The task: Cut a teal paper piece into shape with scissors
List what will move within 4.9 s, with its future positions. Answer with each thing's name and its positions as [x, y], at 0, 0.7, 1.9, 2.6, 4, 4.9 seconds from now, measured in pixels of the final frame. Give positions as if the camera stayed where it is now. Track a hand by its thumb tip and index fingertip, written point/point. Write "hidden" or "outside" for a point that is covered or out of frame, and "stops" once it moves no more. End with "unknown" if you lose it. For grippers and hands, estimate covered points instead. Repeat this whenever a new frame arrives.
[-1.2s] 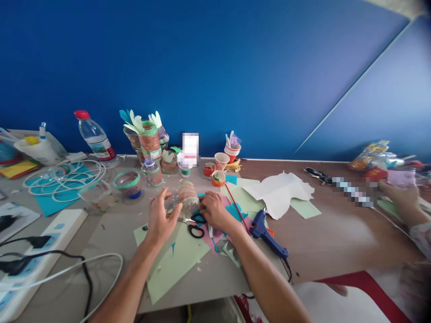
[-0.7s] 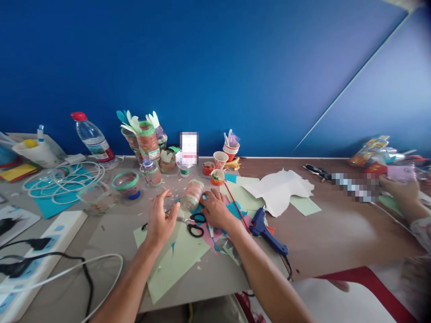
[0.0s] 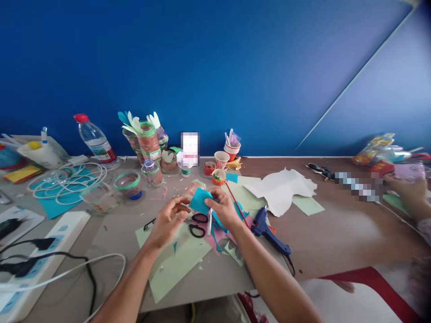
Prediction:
small teal paper piece: [201, 200] [183, 201] [173, 195] [162, 192] [175, 198] [180, 199]
black-handled scissors: [193, 223] [193, 223] [189, 221] [194, 218] [206, 195] [199, 209]
left hand: [187, 209]/[186, 200] [180, 204]/[178, 201] [170, 198]/[167, 194] [161, 196]/[156, 194] [175, 201]/[173, 200] [179, 203]/[175, 200]
right hand: [205, 199]/[208, 197] [206, 200]/[208, 201] [196, 228]/[191, 223] [211, 219]/[204, 219] [209, 211]/[202, 198] [194, 216]/[191, 205]

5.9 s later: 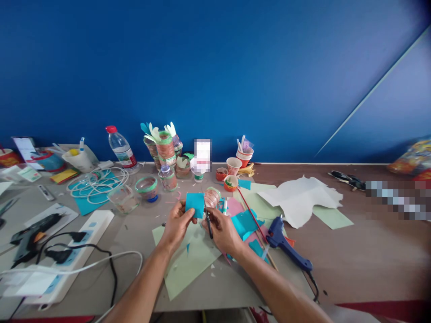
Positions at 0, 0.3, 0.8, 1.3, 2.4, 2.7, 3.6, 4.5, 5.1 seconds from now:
small teal paper piece: [195, 205] [196, 202] [192, 197] [184, 198] [186, 200] [186, 201] [186, 201] [193, 199] [193, 199]
black-handled scissors: [208, 220] [209, 218] [208, 218] [201, 223] [198, 226] [197, 226] [200, 225] [207, 221] [206, 218]
left hand: [196, 208]/[192, 206] [193, 207]/[193, 207] [191, 205]/[189, 205] [176, 198]/[173, 200] [177, 199]/[174, 198] [176, 199]/[174, 198] [180, 201]/[177, 201] [192, 207]/[190, 208] [194, 210]/[194, 211]
right hand: [203, 223]/[200, 214] [205, 220]/[201, 210] [204, 221]/[201, 213] [200, 231]/[197, 222] [200, 236]/[195, 230] [200, 236]/[195, 232] [202, 235]/[196, 225] [203, 227]/[199, 219] [202, 225]/[197, 218]

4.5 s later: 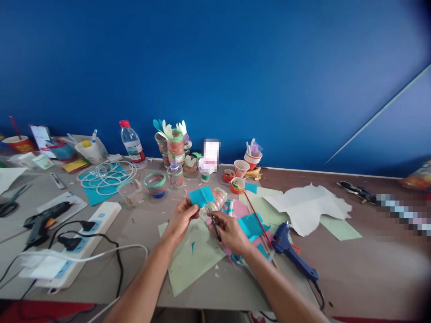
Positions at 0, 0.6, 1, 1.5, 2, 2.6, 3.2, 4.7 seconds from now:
small teal paper piece: [201, 197] [202, 198] [203, 201] [203, 202] [201, 197] [199, 196] [205, 199] [183, 202]
black-handled scissors: [213, 221] [214, 217] [214, 219] [214, 219] [213, 216] [212, 217] [213, 217] [203, 228]
left hand: [201, 205]/[197, 206] [203, 208]/[202, 210] [208, 212]/[204, 214] [207, 212]/[204, 214] [201, 205]/[197, 210] [194, 200]/[189, 208] [204, 208]/[201, 212] [177, 192]/[175, 198]
right hand: [210, 226]/[206, 218] [212, 223]/[205, 217] [209, 224]/[205, 217] [210, 223]/[205, 218] [211, 221]/[206, 214] [208, 221]/[205, 215] [210, 219]/[209, 217] [205, 239]/[200, 233]

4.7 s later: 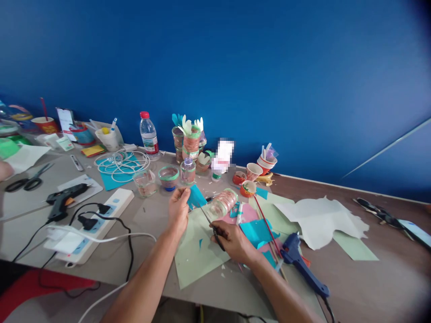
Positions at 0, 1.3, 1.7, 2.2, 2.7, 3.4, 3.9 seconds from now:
small teal paper piece: [196, 197] [203, 199] [203, 199] [204, 200] [205, 201] [207, 199] [210, 202]
left hand: [192, 187]/[188, 192] [199, 191]/[194, 196] [198, 190]/[195, 195] [199, 192]/[197, 196] [200, 192]/[197, 195] [202, 192]/[197, 196] [206, 195]/[201, 198]

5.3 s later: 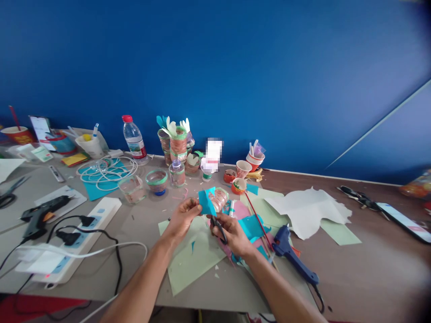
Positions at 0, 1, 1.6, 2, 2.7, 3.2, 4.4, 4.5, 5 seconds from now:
small teal paper piece: [207, 201] [207, 200] [196, 194] [198, 203] [198, 204] [200, 206] [201, 202] [202, 202] [195, 203]
black-handled scissors: [215, 222] [213, 222] [213, 219] [223, 207] [215, 220] [217, 218] [216, 219] [217, 218] [212, 225]
left hand: [202, 205]/[199, 209] [205, 207]/[203, 210] [192, 196]/[189, 199] [195, 197]/[191, 196] [192, 196]/[187, 194] [193, 199]/[192, 196] [193, 196]/[193, 201] [196, 198]/[196, 203] [193, 196]/[188, 201]
right hand: [210, 228]/[205, 223] [210, 225]/[204, 221] [210, 224]/[207, 219] [225, 217]/[215, 211] [216, 226]/[207, 221] [215, 225]/[207, 221] [212, 223]/[208, 219] [213, 222]/[208, 218] [207, 230]/[205, 226]

